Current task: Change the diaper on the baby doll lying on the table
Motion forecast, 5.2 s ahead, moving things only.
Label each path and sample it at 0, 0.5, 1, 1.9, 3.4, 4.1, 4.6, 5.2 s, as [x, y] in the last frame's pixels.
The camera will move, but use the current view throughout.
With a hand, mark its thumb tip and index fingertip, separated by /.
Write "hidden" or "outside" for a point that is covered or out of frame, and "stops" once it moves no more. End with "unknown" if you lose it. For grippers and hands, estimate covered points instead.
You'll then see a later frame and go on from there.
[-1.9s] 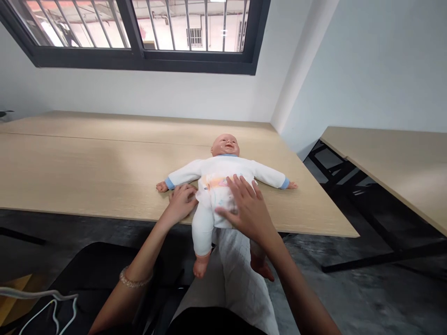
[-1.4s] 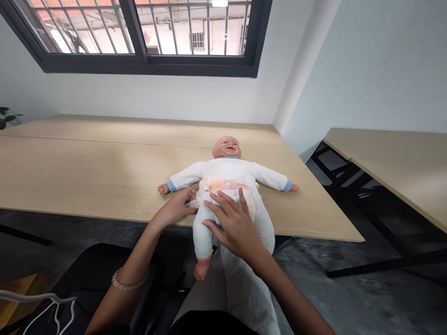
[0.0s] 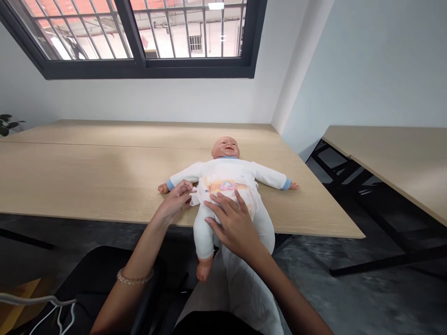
left hand: [198, 194]/[190, 193] [192, 201]/[188, 189] [183, 189]/[179, 186] [191, 195]/[186, 191] [228, 211]/[224, 202] [224, 204]/[219, 195] [225, 209]/[230, 188] [230, 205]/[232, 184]
right hand: [207, 218]/[204, 205] [193, 194]/[192, 188] [193, 190]/[186, 190] [192, 190]/[185, 194] [199, 176]/[199, 182] [227, 185]/[230, 191] [229, 185]/[232, 185] [238, 188]/[238, 178]

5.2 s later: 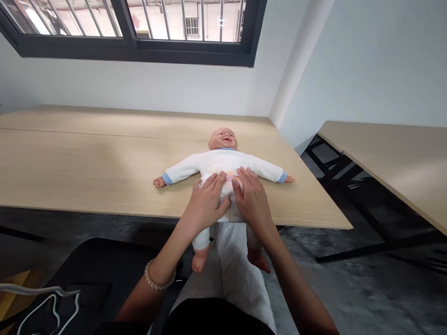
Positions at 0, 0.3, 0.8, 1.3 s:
right hand: [235, 180]/[235, 171] [234, 184]/[235, 174] [232, 184]/[231, 176] [240, 181]/[232, 179]

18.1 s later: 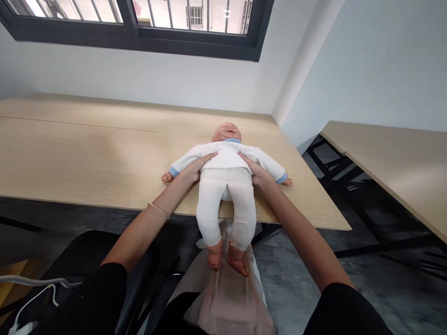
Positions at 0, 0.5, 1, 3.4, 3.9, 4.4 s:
right hand: [236, 152]/[227, 156] [246, 177]/[251, 168] [248, 176]/[249, 178] [266, 234]/[257, 241] [252, 241]/[247, 244] [253, 251]/[239, 248]

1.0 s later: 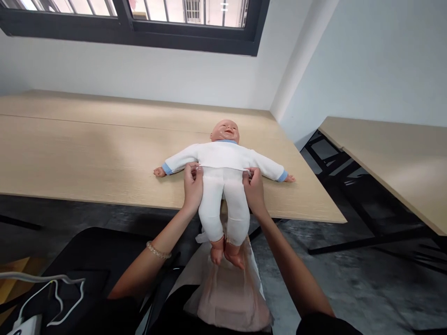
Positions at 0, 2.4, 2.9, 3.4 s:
right hand: [245, 171]/[246, 173] [263, 227]/[255, 235] [249, 235]/[245, 238] [250, 244]/[237, 242]

